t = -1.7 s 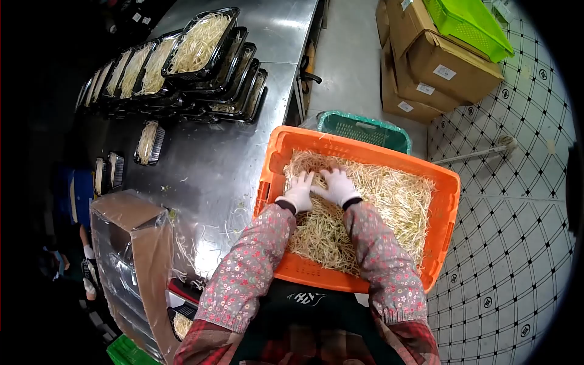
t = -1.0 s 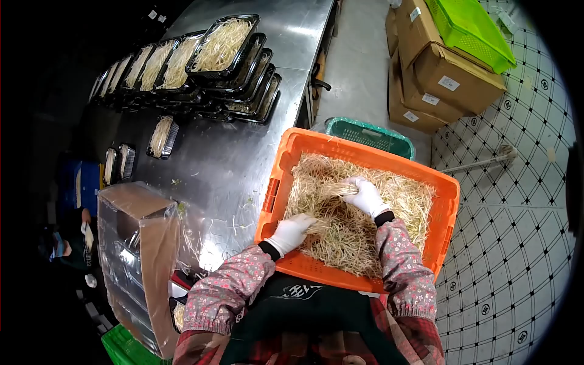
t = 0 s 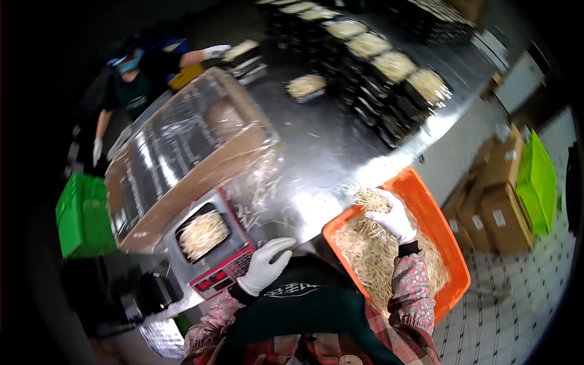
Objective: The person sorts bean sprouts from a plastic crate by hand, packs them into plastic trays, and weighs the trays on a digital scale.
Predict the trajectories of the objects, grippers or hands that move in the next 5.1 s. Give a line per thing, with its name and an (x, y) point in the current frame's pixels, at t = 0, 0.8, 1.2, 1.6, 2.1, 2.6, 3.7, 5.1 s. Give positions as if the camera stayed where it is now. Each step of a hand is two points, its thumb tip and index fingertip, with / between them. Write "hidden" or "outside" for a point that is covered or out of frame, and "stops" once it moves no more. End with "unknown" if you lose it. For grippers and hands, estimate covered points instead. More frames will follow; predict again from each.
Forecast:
black plastic tray filled with bean sprouts: (203, 234) (203, 234) (203, 234) (203, 234) (203, 234) (203, 234) (191, 254) (194, 230)
handful of bean sprouts: (372, 200) (258, 194) (248, 196) stops
left hand: (289, 253)/(293, 243) (189, 294)/(185, 284) (182, 285)/(177, 276) (174, 253)/(167, 241) (191, 242)/(183, 230) (164, 260)/(149, 244) (202, 261)/(181, 241) (203, 240)/(180, 222)
right hand: (365, 216)/(369, 194) (264, 200)/(267, 171) (268, 170)/(268, 164) (224, 189)/(219, 180) (199, 253)/(186, 225) (243, 189)/(233, 175) (183, 206)/(178, 196) (266, 187)/(271, 184)

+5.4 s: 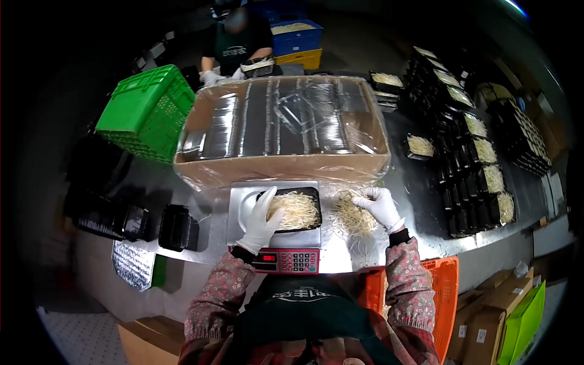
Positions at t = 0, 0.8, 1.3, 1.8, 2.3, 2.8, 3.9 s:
clear plastic lid: hidden hidden (359, 129) (281, 185) (286, 207) (288, 209) (289, 214)
left hand: (281, 211)/(273, 190) (298, 216)/(298, 197) (299, 214)/(293, 189) (221, 167)/(257, 166) (258, 196)/(256, 189) (261, 202)/(262, 200) (261, 201)/(263, 199)
right hand: (354, 200)/(355, 199) (284, 209)/(300, 186) (358, 135)/(362, 125) (325, 208)/(308, 193) (311, 192)/(308, 179) (307, 187)/(306, 188) (297, 176)/(306, 184)

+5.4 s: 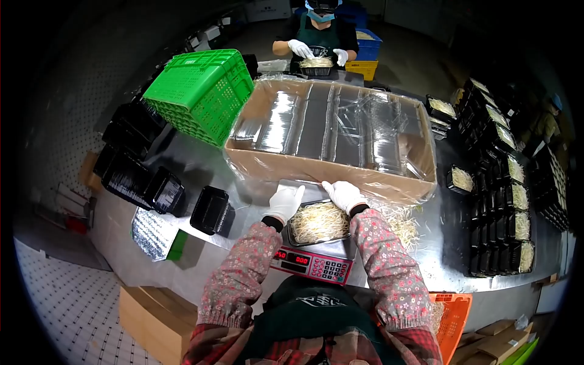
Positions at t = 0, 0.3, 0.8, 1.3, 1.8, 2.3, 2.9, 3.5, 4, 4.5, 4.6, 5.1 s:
black plastic tray filled with bean sprouts: (319, 223) (319, 223) (319, 224) (318, 226) (318, 228) (317, 227) (314, 219) (320, 220) (413, 228) (468, 175) stops
clear plastic lid: (319, 222) (319, 222) (320, 224) (319, 226) (318, 227) (318, 226) (314, 218) (321, 219) (413, 227) (468, 174) stops
left hand: (303, 190)/(296, 195) (304, 191)/(299, 196) (306, 192)/(299, 201) (307, 194)/(300, 202) (309, 195)/(307, 193) (295, 246)/(292, 249) (298, 236)/(298, 242) (300, 237)/(303, 242) (387, 254)/(389, 253) (329, 231)/(333, 230) (313, 233)/(315, 232) (213, 215)/(192, 208)
right hand: (323, 183)/(332, 193) (322, 185)/(333, 194) (319, 189)/(331, 196) (319, 188)/(333, 198) (318, 189)/(330, 199) (346, 236)/(350, 238) (316, 205)/(323, 191) (334, 191)/(336, 172) (409, 247)/(410, 246) (467, 179)/(466, 183) (468, 180)/(467, 184) (440, 223)/(439, 221)

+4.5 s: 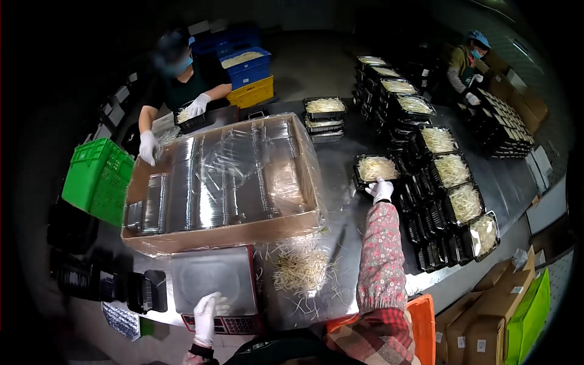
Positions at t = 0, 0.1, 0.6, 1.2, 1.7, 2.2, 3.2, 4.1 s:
black plastic tray: hidden hidden (151, 291) (150, 297) (323, 278) (328, 272) stops
left hand: (212, 298)/(218, 294) (200, 303)/(205, 300) (137, 298)/(120, 296) (140, 296)/(136, 305) (302, 296)/(306, 292) outside/(387, 356) outside/(386, 364) outside
right hand: (377, 174)/(379, 178) (379, 174)/(380, 178) (348, 243)/(349, 240) (315, 321)/(325, 312) (288, 349)/(294, 342) outside outside outside

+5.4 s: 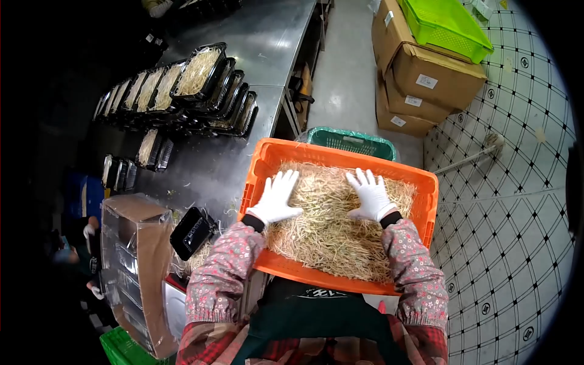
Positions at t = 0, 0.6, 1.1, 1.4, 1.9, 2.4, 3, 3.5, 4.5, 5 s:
bundle of bean sprouts: hidden hidden hidden hidden hidden hidden (323, 231) (324, 206) (321, 195) (310, 194)
left hand: (300, 212)/(295, 173) (304, 237)/(305, 226) (311, 209)/(310, 193) (311, 247)/(313, 226) (312, 232)/(315, 215) (312, 233)/(313, 213) (312, 254)/(311, 214) (291, 241)/(295, 214) (303, 213)/(299, 196) (290, 216)/(288, 188)
right hand: (350, 214)/(350, 173) (336, 235)/(334, 226) (331, 207)/(333, 193) (333, 240)/(332, 219) (334, 223)/(335, 204) (330, 219)/(331, 201) (332, 244)/(333, 203) (350, 204)/(348, 178) (345, 199)/(344, 187) (333, 195)/(336, 178)

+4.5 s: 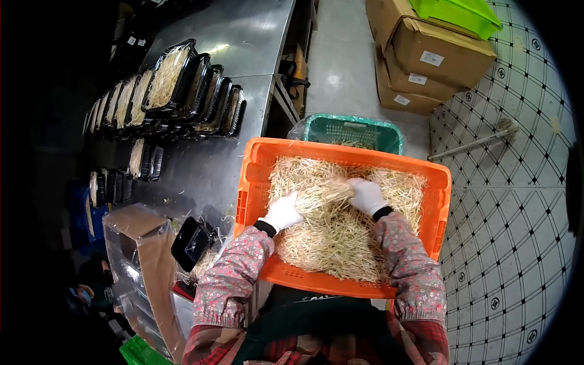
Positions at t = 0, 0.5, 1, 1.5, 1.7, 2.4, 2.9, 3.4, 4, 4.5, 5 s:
black plastic tray: (192, 244) (192, 244) (192, 244) (192, 244) (193, 242) (199, 236) (196, 246) (166, 299) (179, 320) (178, 329) (179, 325)
bundle of bean sprouts: (322, 194) (311, 195) (303, 220) (311, 188) (303, 203) (310, 202) (303, 213) (187, 304) (179, 325) (178, 329) (177, 322)
left hand: (303, 217)/(298, 197) (290, 220)/(285, 190) (286, 214)/(286, 205) (201, 242)/(201, 228) (161, 267)/(158, 258) (184, 260)/(183, 257) (172, 271)/(171, 266) (170, 317)/(151, 313) (182, 332)/(170, 327) (177, 342)/(166, 336) (185, 332)/(167, 328)
right hand: (349, 197)/(347, 183) (335, 195)/(338, 173) (310, 238)/(316, 193) (321, 209)/(324, 164) (310, 225)/(314, 186) (316, 223)/(318, 183) (309, 232)/(309, 194) (182, 307)/(164, 296) (189, 332)/(180, 324) (156, 310)/(142, 298) (182, 313)/(165, 308)

